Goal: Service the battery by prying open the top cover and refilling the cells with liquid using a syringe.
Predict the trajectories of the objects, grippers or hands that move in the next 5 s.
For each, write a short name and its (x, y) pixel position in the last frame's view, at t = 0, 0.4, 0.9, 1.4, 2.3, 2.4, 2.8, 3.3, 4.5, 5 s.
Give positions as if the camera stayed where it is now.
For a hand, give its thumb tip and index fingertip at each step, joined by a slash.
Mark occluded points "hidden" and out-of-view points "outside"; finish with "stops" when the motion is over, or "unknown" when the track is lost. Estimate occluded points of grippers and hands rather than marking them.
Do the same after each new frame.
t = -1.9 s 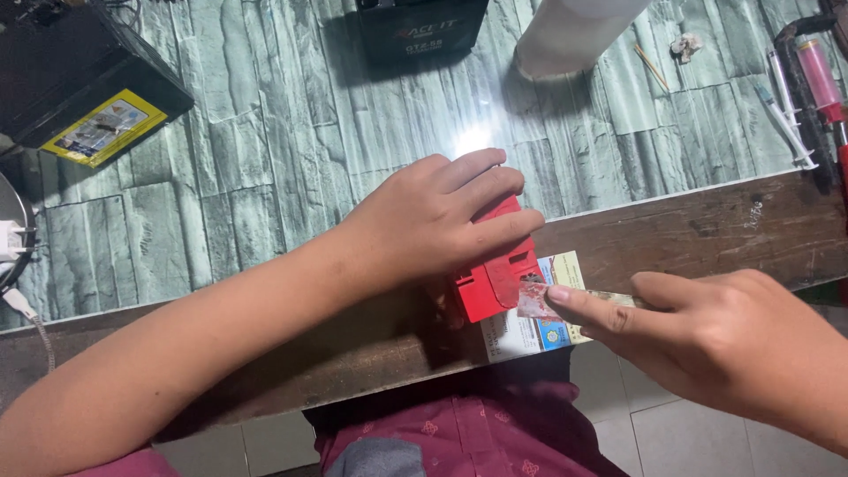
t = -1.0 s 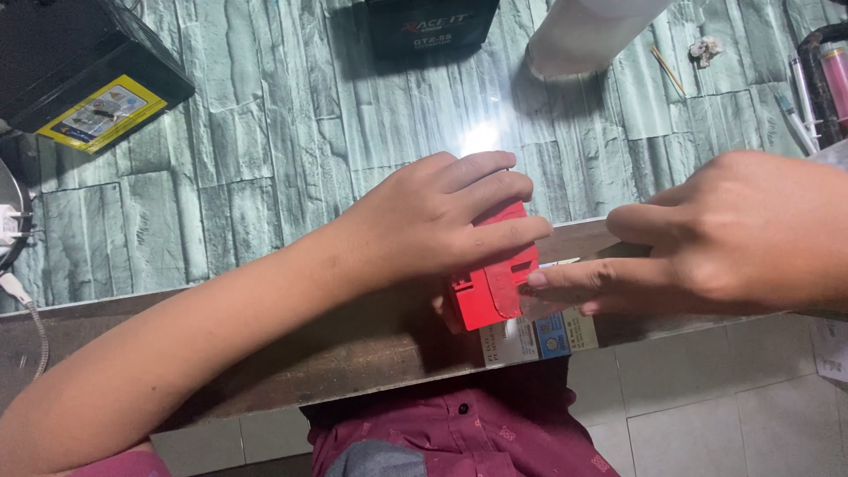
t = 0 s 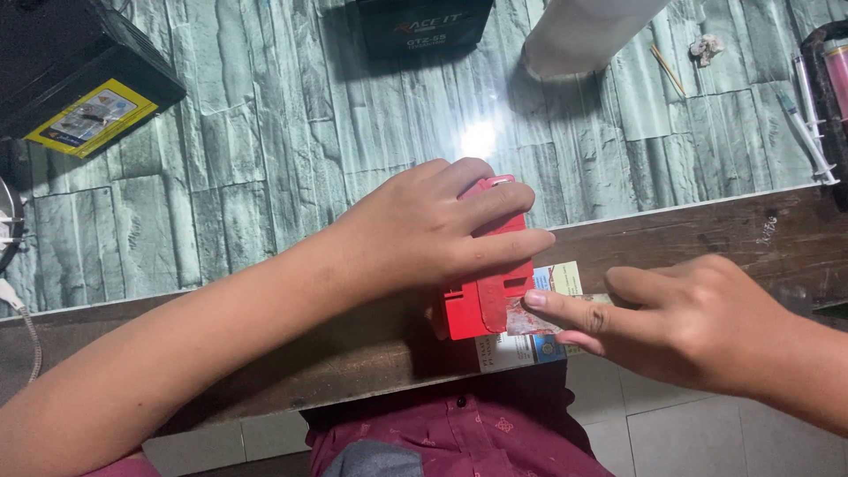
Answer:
red battery: (486, 270) (494, 274) (489, 275) (498, 270) (496, 310) (498, 309) (497, 309) (507, 306) (487, 307) (489, 307)
long flat metal scraper blade: (610, 315) (601, 336) (614, 307) (628, 347) (633, 327) (634, 326) (627, 326) (621, 325) (644, 278) (640, 267)
left hand: (504, 207)/(531, 234) (505, 207)/(534, 233) (502, 208)/(533, 238) (478, 203)/(535, 213) (523, 357)/(493, 235) (524, 359)/(494, 235) (520, 362)/(491, 236) (556, 381)/(487, 243) (586, 384)/(528, 258) (574, 408)/(526, 263)
right hand: (571, 332)/(539, 303) (571, 336)/(554, 302) (598, 342)/(547, 319) (614, 370)/(564, 325) (615, 340)/(576, 290) (618, 342)/(579, 288) (608, 349)/(575, 288) (584, 329)/(574, 287) (615, 288)/(587, 264) (614, 277)/(586, 245)

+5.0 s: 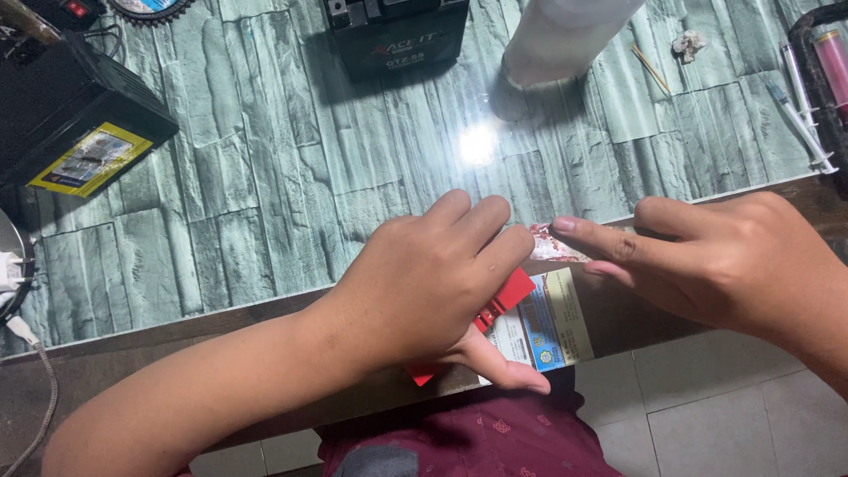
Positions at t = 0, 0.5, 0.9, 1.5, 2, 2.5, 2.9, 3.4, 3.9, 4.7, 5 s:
red battery: (464, 299) (457, 305) (455, 307) (453, 308) (451, 304) (446, 309) (444, 309) (445, 316) (450, 313) (442, 307) (444, 317)
long flat metal scraper blade: (620, 252) (611, 249) (609, 250) (620, 250) (595, 239) (588, 227) (589, 208) (604, 209) (601, 208) (611, 205) (618, 201)
left hand: (553, 396)/(499, 254) (553, 392)/(499, 251) (546, 396)/(503, 255) (541, 397)/(488, 265) (528, 393)/(473, 232) (541, 394)/(474, 256) (536, 393)/(466, 257) (539, 389)/(477, 269) (552, 390)/(488, 272) (543, 377)/(492, 264) (538, 390)/(498, 275)
right hand: (596, 263)/(563, 233) (590, 256)/(542, 240) (596, 241)/(545, 241) (601, 263)/(561, 238) (569, 259)/(524, 243) (538, 271)/(514, 243) (576, 203)/(514, 232) (545, 235)/(511, 207) (552, 205)/(535, 167) (553, 197)/(538, 162) (557, 194)/(544, 157)

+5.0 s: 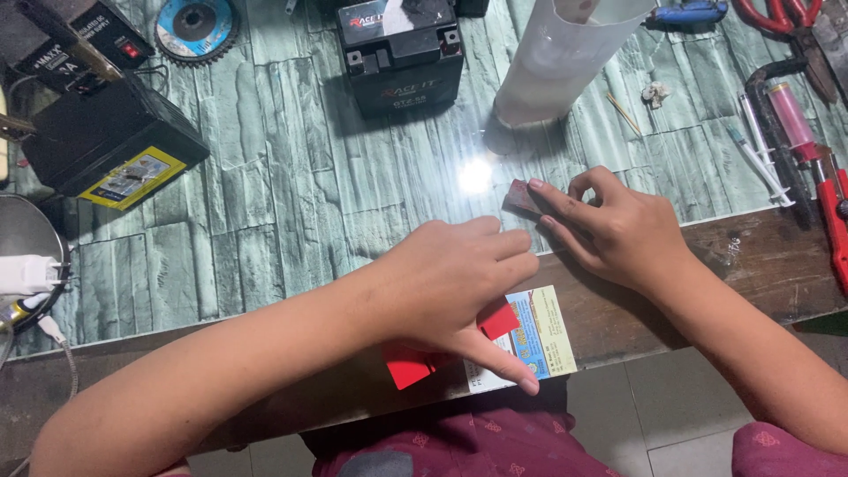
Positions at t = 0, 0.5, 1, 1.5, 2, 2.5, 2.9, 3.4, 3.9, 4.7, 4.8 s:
long flat metal scraper blade: (603, 225) (606, 220) (612, 233) (606, 224) (639, 247) (628, 323) (591, 329) (572, 342) (539, 371) (555, 355) (547, 366)
left hand: (528, 391)/(493, 287) (551, 366)/(509, 285) (532, 381)/(510, 294) (531, 380)/(498, 300) (463, 271)/(496, 266) (470, 272)/(521, 265) (469, 272)/(513, 274) (466, 266)/(508, 271) (468, 264)/(507, 271) (462, 261)/(501, 270) (461, 262)/(501, 271)
right hand: (549, 218)/(536, 185) (562, 207)/(547, 182) (558, 212)/(546, 186) (556, 214)/(554, 179) (607, 260)/(583, 202) (549, 348)/(550, 320) (541, 345)/(526, 320) (522, 355)/(507, 331) (501, 353)/(498, 326) (508, 350)/(484, 326) (503, 362)/(486, 336)

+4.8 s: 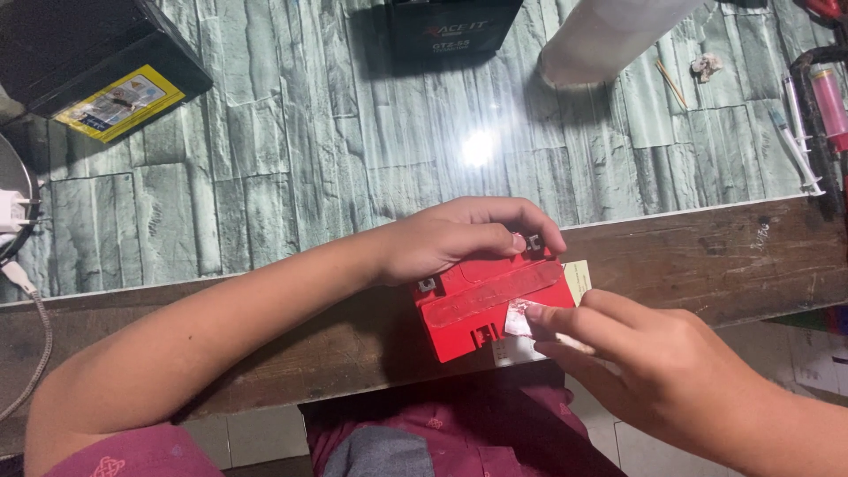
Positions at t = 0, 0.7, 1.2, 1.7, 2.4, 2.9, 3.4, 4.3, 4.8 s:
red battery: (489, 295) (499, 294) (501, 292) (501, 283) stops
long flat metal scraper blade: (603, 352) (577, 368) (610, 354) (606, 341) (612, 321) (637, 344) (621, 280) (598, 341) (575, 366)
left hand: (521, 240)/(560, 252) (524, 236)/(560, 240) (526, 238)/(561, 242) (517, 227)/(552, 227) (522, 228)/(559, 231) (524, 228)/(559, 228) (521, 230)/(557, 228) stops
right hand: (551, 346)/(537, 319) (527, 343)/(531, 313) (555, 341)/(552, 311) (551, 328)/(546, 297) (559, 311)/(554, 290) (556, 325)/(544, 295) (591, 267)/(534, 293) (542, 342)/(520, 316) (521, 359)/(522, 322)

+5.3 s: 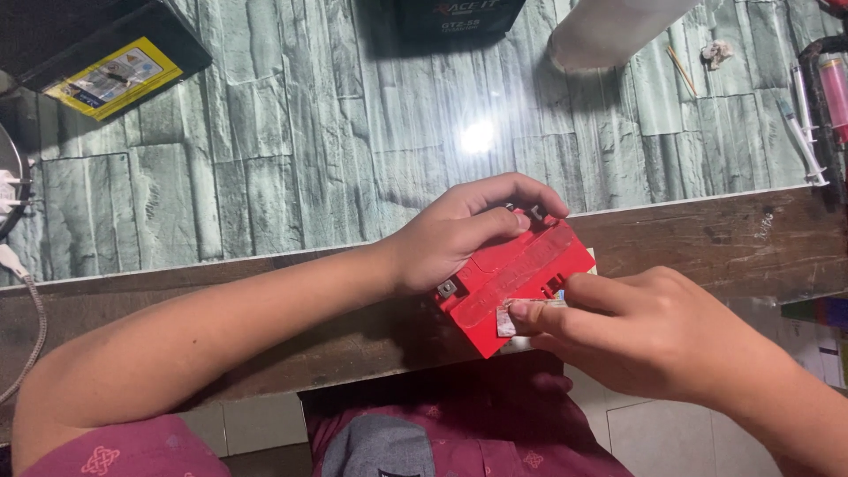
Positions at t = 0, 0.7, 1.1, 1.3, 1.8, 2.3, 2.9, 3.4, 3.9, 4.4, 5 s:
red battery: (509, 277) (512, 279) (516, 281) (514, 280) (524, 276) (521, 278) (520, 278) (519, 277) (521, 279) (533, 292) (508, 313)
long flat metal scraper blade: (610, 325) (593, 362) (596, 358) (593, 357) (584, 368) (627, 325) (564, 384) (625, 340) (638, 307) (619, 318) (684, 235)
left hand: (525, 219)/(561, 217) (530, 216)/(563, 217) (533, 217)/(566, 217) (533, 216)/(564, 215) (537, 217)/(570, 213) (534, 217)/(569, 217) (531, 217)/(564, 213) (529, 218)/(565, 214) (534, 216)/(566, 212) (560, 249)/(573, 232) (615, 336)/(558, 249)
right hand: (540, 336)/(512, 315) (545, 368)/(520, 326) (546, 360)/(525, 325) (540, 367)/(519, 325) (526, 346)/(522, 322) (540, 359)/(518, 327) (515, 360)/(514, 331) (566, 327)/(557, 296) (593, 297)/(603, 271) (580, 303)/(592, 275) (612, 206)/(617, 163)

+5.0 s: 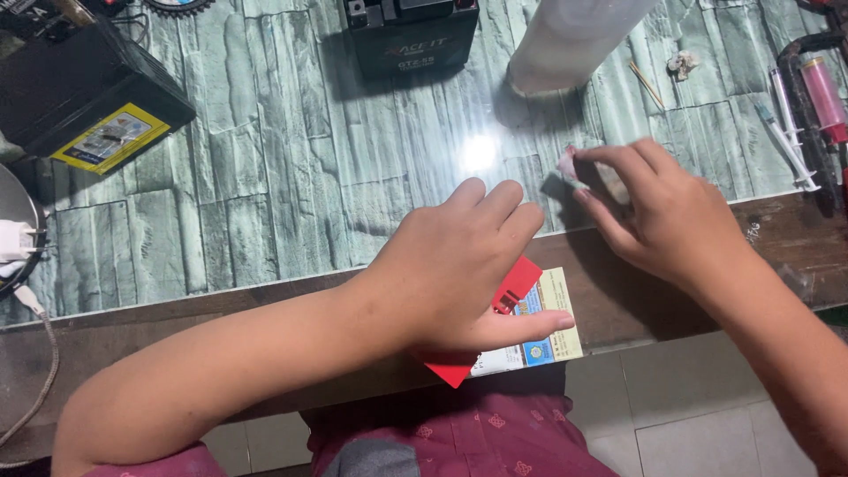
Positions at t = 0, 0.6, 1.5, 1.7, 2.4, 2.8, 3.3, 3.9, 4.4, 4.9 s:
red battery: (466, 305) (480, 317) (489, 293) (485, 294) (487, 293) (490, 293) (490, 293) (492, 297) (492, 301) (496, 292)
long flat metal scraper blade: (656, 225) (651, 179) (659, 184) (652, 184) (656, 181) (669, 179) (668, 180) (666, 179) (681, 180) (681, 180)
left hand: (568, 324)/(514, 241) (565, 351)/(521, 278) (507, 372)/(556, 275) (519, 378)/(558, 277) (538, 401)/(561, 274) (570, 350)/(564, 258) (559, 325)/(571, 264) (566, 328)/(551, 270) (580, 289)/(549, 275) (561, 284)/(545, 267)
right hand: (584, 200)/(586, 157) (563, 151)/(567, 124) (567, 155)/(567, 127) (571, 150)/(570, 121) (571, 148)/(571, 120) (574, 150)/(576, 121) (573, 149)/(576, 122) (573, 151)/(576, 122) (563, 348)/(534, 229) (511, 319)/(520, 274)

